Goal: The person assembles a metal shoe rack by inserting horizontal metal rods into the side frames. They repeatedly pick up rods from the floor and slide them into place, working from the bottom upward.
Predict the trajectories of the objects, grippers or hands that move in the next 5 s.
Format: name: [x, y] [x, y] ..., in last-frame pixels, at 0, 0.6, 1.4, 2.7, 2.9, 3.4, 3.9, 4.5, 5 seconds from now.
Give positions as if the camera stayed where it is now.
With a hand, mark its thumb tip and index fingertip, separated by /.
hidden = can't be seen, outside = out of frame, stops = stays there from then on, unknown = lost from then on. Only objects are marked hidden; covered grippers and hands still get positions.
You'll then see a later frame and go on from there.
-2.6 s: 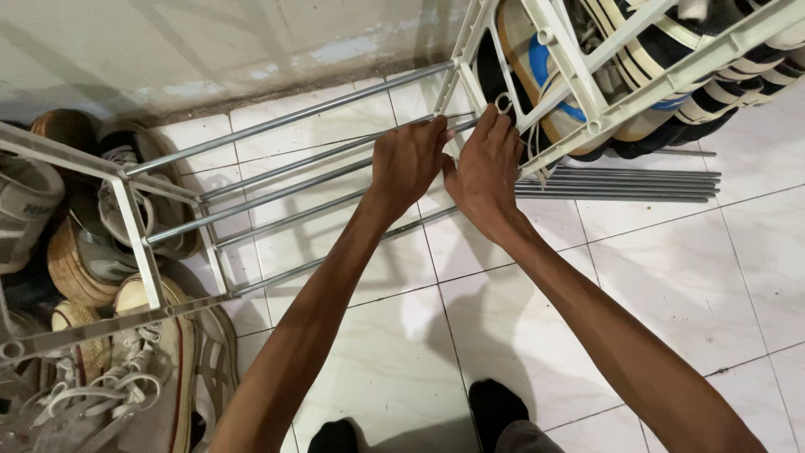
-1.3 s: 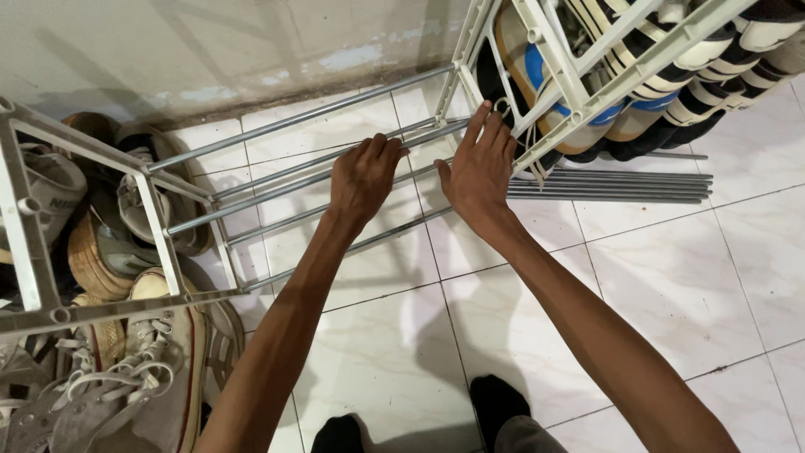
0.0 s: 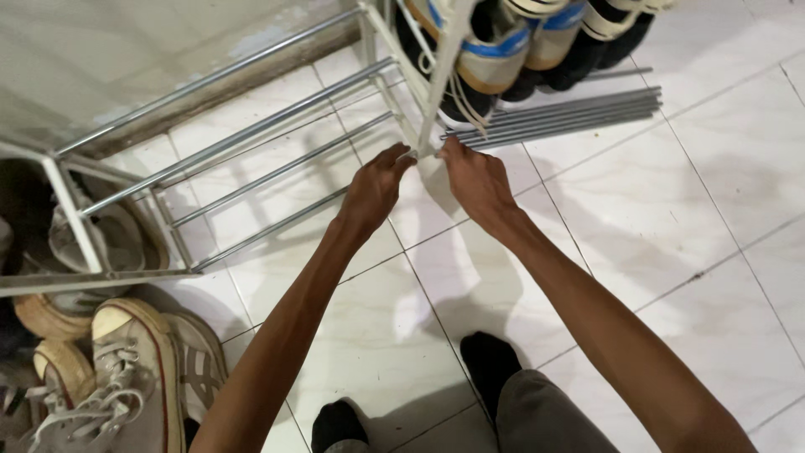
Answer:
gray metal rod: [551, 128] [551, 128] [556, 141] [340, 183] [316, 175] [281, 164] [283, 166] stops
left hand: [390, 174]/[410, 156] [459, 193]/[479, 175] [453, 195]/[468, 166] [196, 261]/[191, 232] [160, 273]/[145, 248] [85, 295]/[57, 292] [79, 281]/[49, 282] [77, 282]/[59, 284] [70, 288]/[50, 288]
right hand: [440, 156]/[451, 154] [527, 170]/[534, 151] [536, 169]/[523, 155] [268, 224]/[266, 214] [221, 233]/[231, 222] [167, 232]/[185, 219] [164, 235]/[182, 224] [163, 243]/[173, 225] [155, 243]/[184, 229]

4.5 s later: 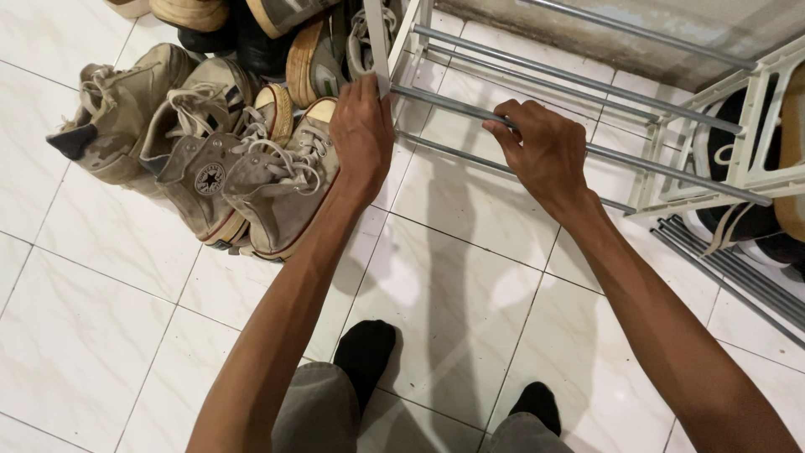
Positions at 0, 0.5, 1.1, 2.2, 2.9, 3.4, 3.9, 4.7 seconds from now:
gray metal rod: [580, 146] [573, 147] [567, 144] [562, 147] [553, 146] [542, 150] stops
left hand: [387, 93]/[376, 83] [387, 96]/[379, 83] [385, 92]/[374, 77] [390, 96]/[376, 88] [528, 142]/[529, 134] [663, 203]/[676, 186] [692, 220]/[704, 214] [675, 204]/[723, 202]
right hand: [484, 128]/[499, 122] [480, 123]/[494, 130] [471, 120]/[482, 113] [470, 115]/[480, 125] [569, 138]/[573, 142] [693, 216]/[714, 231] [725, 221]/[736, 222] [723, 218]/[736, 207]

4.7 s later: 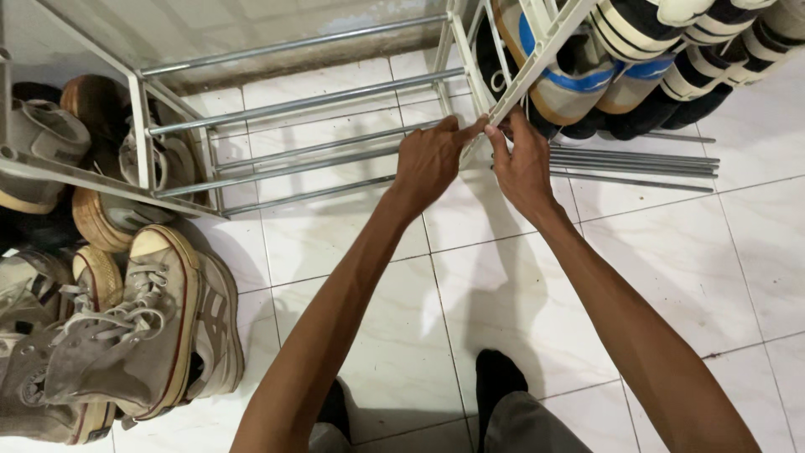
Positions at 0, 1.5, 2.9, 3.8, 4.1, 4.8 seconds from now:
left hand: [454, 137]/[486, 115] [449, 138]/[479, 118] [452, 136]/[438, 141] [457, 134]/[447, 140] [444, 134]/[438, 129] [442, 138]/[442, 129]
right hand: [490, 128]/[494, 113] [488, 133]/[492, 124] [462, 145]/[482, 139] [460, 140]/[479, 136] [457, 145]/[480, 135] [471, 162]/[483, 139]

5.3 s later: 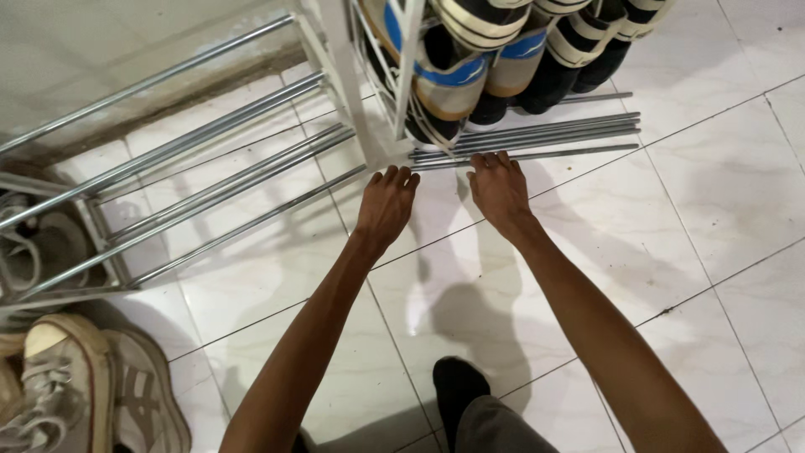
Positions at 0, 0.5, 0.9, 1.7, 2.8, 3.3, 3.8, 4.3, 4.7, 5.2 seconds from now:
gray metal rod: [525, 156] [529, 174] [519, 179] [368, 185] [223, 200] [35, 87] outside outside outside outside
left hand: [406, 195]/[412, 179] [414, 181]/[419, 161] [406, 186]/[410, 175] [243, 188]/[233, 160] [32, 182]/[22, 172] outside outside outside outside outside
right hand: [471, 175]/[475, 163] [480, 185]/[475, 162] [484, 188]/[469, 172] [325, 193]/[312, 179] [141, 173]/[144, 162] outside outside outside outside outside

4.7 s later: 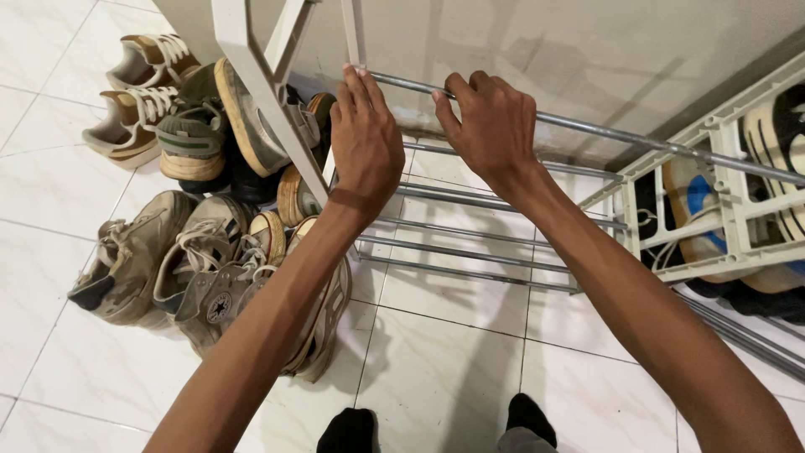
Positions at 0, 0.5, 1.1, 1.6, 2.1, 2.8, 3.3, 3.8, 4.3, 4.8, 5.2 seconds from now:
gray metal rod: [591, 128] [591, 128] [580, 121] [575, 119] [570, 117] [561, 115] [562, 104] [564, 106] [562, 118] [559, 119] [549, 109]
left hand: [382, 120]/[359, 71] [374, 124]/[357, 74] [378, 125]/[360, 78] [377, 131]/[366, 84] [373, 130]/[376, 76] [374, 130]/[373, 81] [375, 128]/[391, 126] [386, 126]/[385, 136] [386, 128]/[383, 133] [390, 136]/[395, 136] [384, 139]/[385, 125]
right hand: [437, 93]/[453, 97] [437, 94]/[456, 99] [439, 101]/[456, 90] [441, 99]/[452, 92] [442, 95]/[450, 90] [437, 98]/[448, 90] [432, 88]/[443, 89] [423, 85]/[429, 96] [406, 96]/[415, 87] [405, 89]/[411, 97] [395, 86]/[409, 101]

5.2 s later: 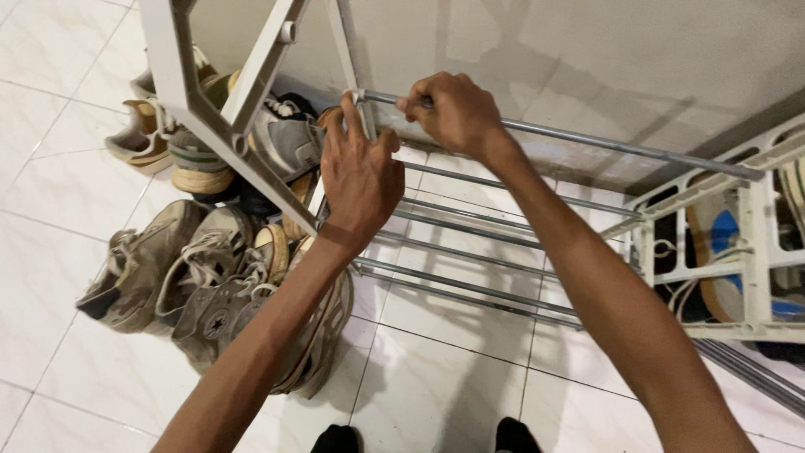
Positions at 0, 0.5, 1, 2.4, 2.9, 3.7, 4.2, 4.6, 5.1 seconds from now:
gray metal rod: [561, 133] [544, 145] [527, 138] [514, 135] stops
left hand: [387, 160]/[388, 146] [445, 162]/[442, 120] [553, 156]/[572, 130] [647, 166]/[700, 158] [645, 166]/[693, 158] [678, 174]/[664, 165] [691, 161]/[667, 161] [681, 168]/[672, 155] [684, 164]/[667, 161]
right hand: [401, 106]/[415, 121] [447, 101]/[457, 112] [609, 140]/[624, 132] [677, 235]/[734, 196] [678, 236]/[732, 194] [674, 209]/[747, 182] [689, 218]/[736, 175] [682, 220]/[739, 178] [676, 219]/[726, 175]

